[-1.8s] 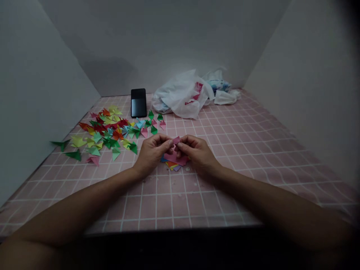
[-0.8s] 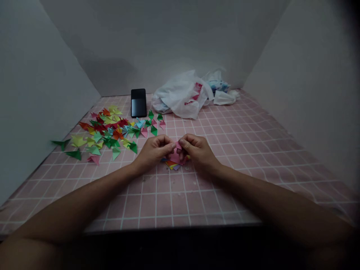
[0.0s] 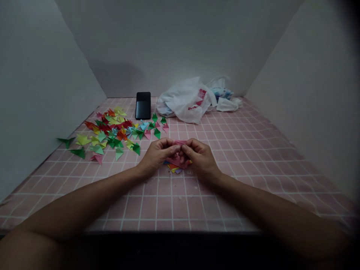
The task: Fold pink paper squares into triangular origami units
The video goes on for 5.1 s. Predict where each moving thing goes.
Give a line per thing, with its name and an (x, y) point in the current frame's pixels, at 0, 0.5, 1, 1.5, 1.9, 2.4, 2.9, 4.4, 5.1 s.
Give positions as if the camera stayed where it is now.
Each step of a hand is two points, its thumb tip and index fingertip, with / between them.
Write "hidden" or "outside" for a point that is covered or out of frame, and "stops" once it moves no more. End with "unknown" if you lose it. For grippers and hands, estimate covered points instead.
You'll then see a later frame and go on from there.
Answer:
small folded pink paper: (180, 145) (179, 145) (180, 146) (181, 151) (182, 152) (183, 146) (166, 206) (171, 212) (168, 209)
left hand: (181, 146)/(177, 148) (179, 147)/(177, 150) (179, 148)/(177, 150) (183, 154)/(181, 157) (182, 154)/(179, 156) (184, 148)/(180, 155) (168, 212)/(165, 213) (171, 211)/(168, 209) (170, 206)/(165, 204)
right hand: (179, 145)/(183, 151) (178, 146)/(180, 150) (177, 149)/(181, 153) (179, 148)/(184, 153) (181, 144)/(183, 151) (181, 136)/(184, 150) (165, 213)/(172, 213) (178, 214)/(174, 217) (180, 219)/(168, 215)

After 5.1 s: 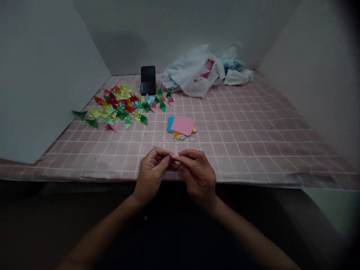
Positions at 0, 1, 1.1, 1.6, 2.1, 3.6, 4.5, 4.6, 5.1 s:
small folded pink paper: (173, 157) (175, 154) (175, 155) (176, 157) (177, 157) (179, 155) (178, 157) (178, 158) (180, 159)
left hand: (175, 156)/(171, 156) (174, 156)/(172, 155) (175, 156)/(172, 155) (175, 158)/(174, 156) (177, 159)/(172, 153) (178, 160)/(173, 156) (180, 159)/(178, 161) (180, 161)/(178, 162) (182, 161)/(178, 166)
right hand: (183, 164)/(173, 156) (181, 162)/(175, 159) (181, 162)/(175, 159) (180, 162)/(177, 160) (183, 160)/(178, 159) (182, 158)/(180, 158) (182, 159)/(181, 158) (179, 160)/(180, 157) (187, 151)/(183, 163)

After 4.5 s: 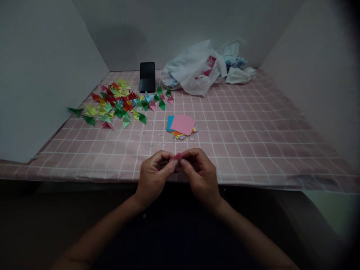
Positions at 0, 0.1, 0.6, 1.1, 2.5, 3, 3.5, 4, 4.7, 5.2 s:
small folded pink paper: (177, 157) (178, 158) (180, 160) (177, 156) (177, 105) (177, 103) (175, 105) (175, 107) stops
left hand: (180, 160)/(178, 162) (180, 162)/(177, 163) (182, 163)/(177, 167) (178, 157)/(174, 165) (179, 103)/(173, 110) (179, 103)/(172, 112) (176, 100)/(173, 107) (176, 101)/(173, 109) (177, 102)/(173, 108) (176, 105)/(173, 109)
right hand: (181, 160)/(180, 159) (178, 161)/(179, 158) (186, 152)/(182, 164) (179, 160)/(180, 166) (175, 101)/(178, 108) (176, 102)/(177, 108) (175, 103)/(177, 109) (174, 106)/(177, 109) (172, 106)/(175, 109) (174, 109)/(176, 110)

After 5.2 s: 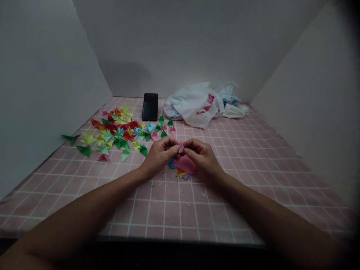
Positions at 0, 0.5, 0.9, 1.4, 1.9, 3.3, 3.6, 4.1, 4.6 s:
right hand: (181, 150)/(182, 150) (182, 149)/(185, 154) (182, 151)/(184, 155) (182, 152)/(185, 157) (182, 151)/(184, 156) stops

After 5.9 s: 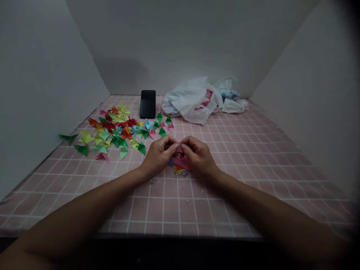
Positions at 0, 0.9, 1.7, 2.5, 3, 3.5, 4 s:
small folded pink paper: (179, 149) (181, 144) (180, 146) (181, 139) (181, 140) (179, 142) (178, 143)
right hand: (180, 145)/(179, 150) (178, 144)/(183, 147) (180, 145)/(184, 147) (181, 142)/(183, 140) (181, 143)/(182, 141) (183, 144)/(179, 145) (184, 144)/(180, 146)

